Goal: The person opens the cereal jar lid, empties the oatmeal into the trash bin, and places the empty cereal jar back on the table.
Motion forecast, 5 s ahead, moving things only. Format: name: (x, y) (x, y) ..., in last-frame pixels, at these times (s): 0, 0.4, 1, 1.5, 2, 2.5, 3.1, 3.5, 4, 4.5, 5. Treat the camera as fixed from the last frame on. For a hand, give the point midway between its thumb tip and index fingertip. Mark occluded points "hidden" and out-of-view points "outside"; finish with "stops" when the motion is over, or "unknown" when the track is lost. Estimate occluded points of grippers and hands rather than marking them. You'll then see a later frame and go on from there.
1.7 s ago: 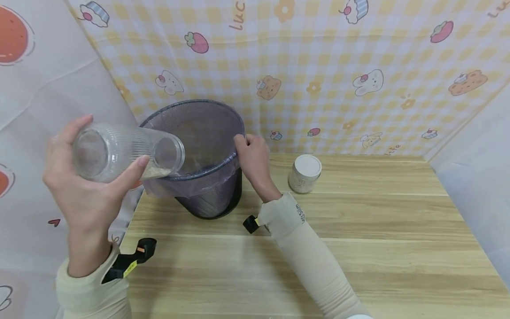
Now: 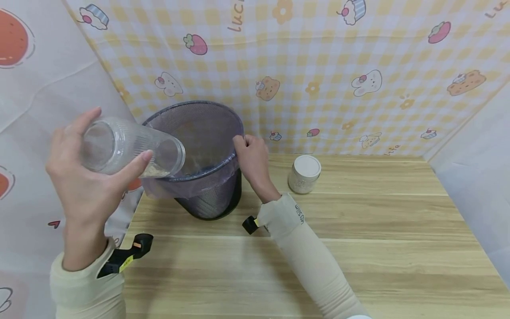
large clear ribbed jar: (132, 148) (134, 147) (137, 146) (138, 144) (143, 142) (147, 140) (154, 137) (165, 132) (167, 138) stops
left hand: (120, 131) (121, 131) (125, 129) (128, 126) (136, 124) (141, 121) (151, 118) (166, 109) (172, 112) (172, 115) (179, 111)

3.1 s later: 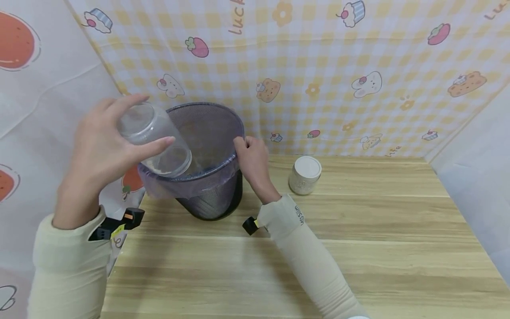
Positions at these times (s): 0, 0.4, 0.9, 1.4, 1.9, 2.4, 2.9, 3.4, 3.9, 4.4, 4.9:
large clear ribbed jar: (156, 138) (166, 133) (168, 139) (166, 140) (168, 140) (171, 139) (169, 123) (173, 143) (155, 150) (139, 166) (139, 175)
left hand: (153, 119) (168, 111) (173, 113) (174, 116) (180, 113) (181, 112) (174, 105) (179, 122) (151, 135) (120, 162) (124, 185)

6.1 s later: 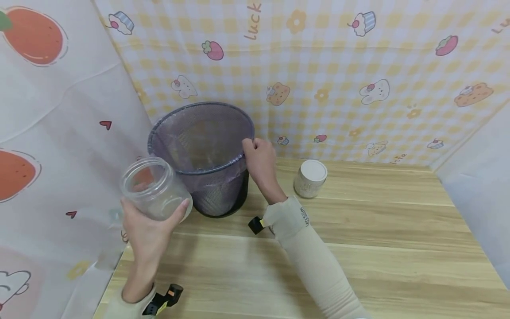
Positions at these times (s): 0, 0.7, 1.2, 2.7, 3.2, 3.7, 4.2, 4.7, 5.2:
large clear ribbed jar: (157, 191) (155, 199) (153, 208) (165, 213) (168, 212) (171, 213) stops
left hand: (160, 195) (154, 200) (150, 207) (158, 206) (160, 206) (163, 204) (165, 204) (162, 209) (153, 218)
right hand: (248, 150) (248, 151) (247, 151) (247, 151) (248, 151) (248, 151) (248, 151) (246, 146) (286, 152)

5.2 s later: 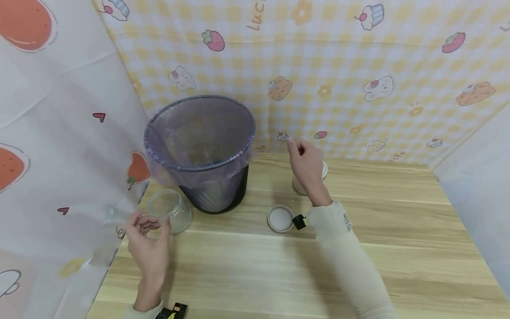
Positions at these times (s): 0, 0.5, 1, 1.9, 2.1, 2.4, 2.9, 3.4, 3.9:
small clear oatmeal jar: (304, 183) (305, 180) (305, 184) (306, 218) (303, 223) (293, 230) (271, 243) (262, 250) (261, 255)
round silver-white jar lid: (322, 169) (310, 165) (309, 171) (311, 206) (308, 212) (297, 220) (276, 233) (263, 242) (262, 249)
left hand: (150, 215) (180, 223) (204, 222) (238, 233) (248, 238) (262, 244) (268, 244) (263, 245) (263, 248)
right hand: (288, 149) (300, 160) (300, 168) (300, 202) (297, 209) (285, 217) (263, 230) (249, 240) (246, 249)

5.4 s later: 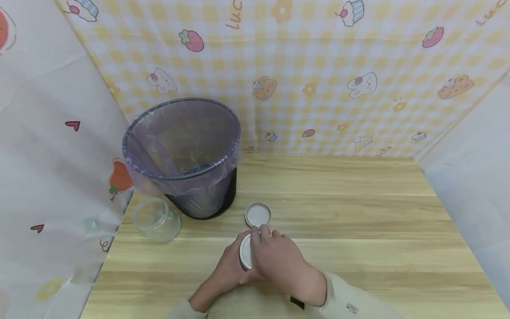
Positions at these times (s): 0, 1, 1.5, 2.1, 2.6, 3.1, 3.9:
round silver-white jar lid: (250, 253) (249, 252) (248, 255) (248, 252) (247, 255) (251, 253) (283, 237)
left hand: (257, 251) (256, 252) (256, 254) (255, 252) (255, 253) (254, 255) (185, 217)
right hand: (247, 256) (245, 254) (245, 251) (247, 248) (247, 257) (249, 258) (277, 240)

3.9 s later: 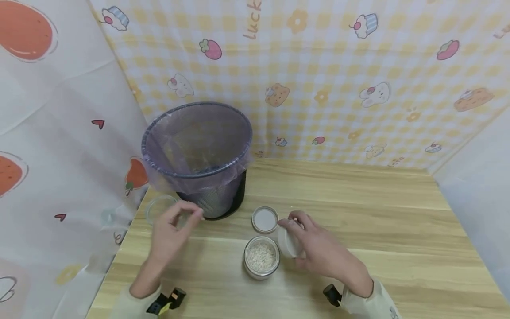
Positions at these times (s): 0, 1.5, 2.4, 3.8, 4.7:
small clear oatmeal jar: (261, 259) (261, 259) (261, 259) (257, 256) (264, 169)
round silver-white jar lid: (290, 240) (291, 229) (289, 226) (286, 229) (286, 229)
left hand: (197, 214) (139, 151) stops
right hand: (284, 242) (289, 229) (291, 233) (252, 257) (258, 173)

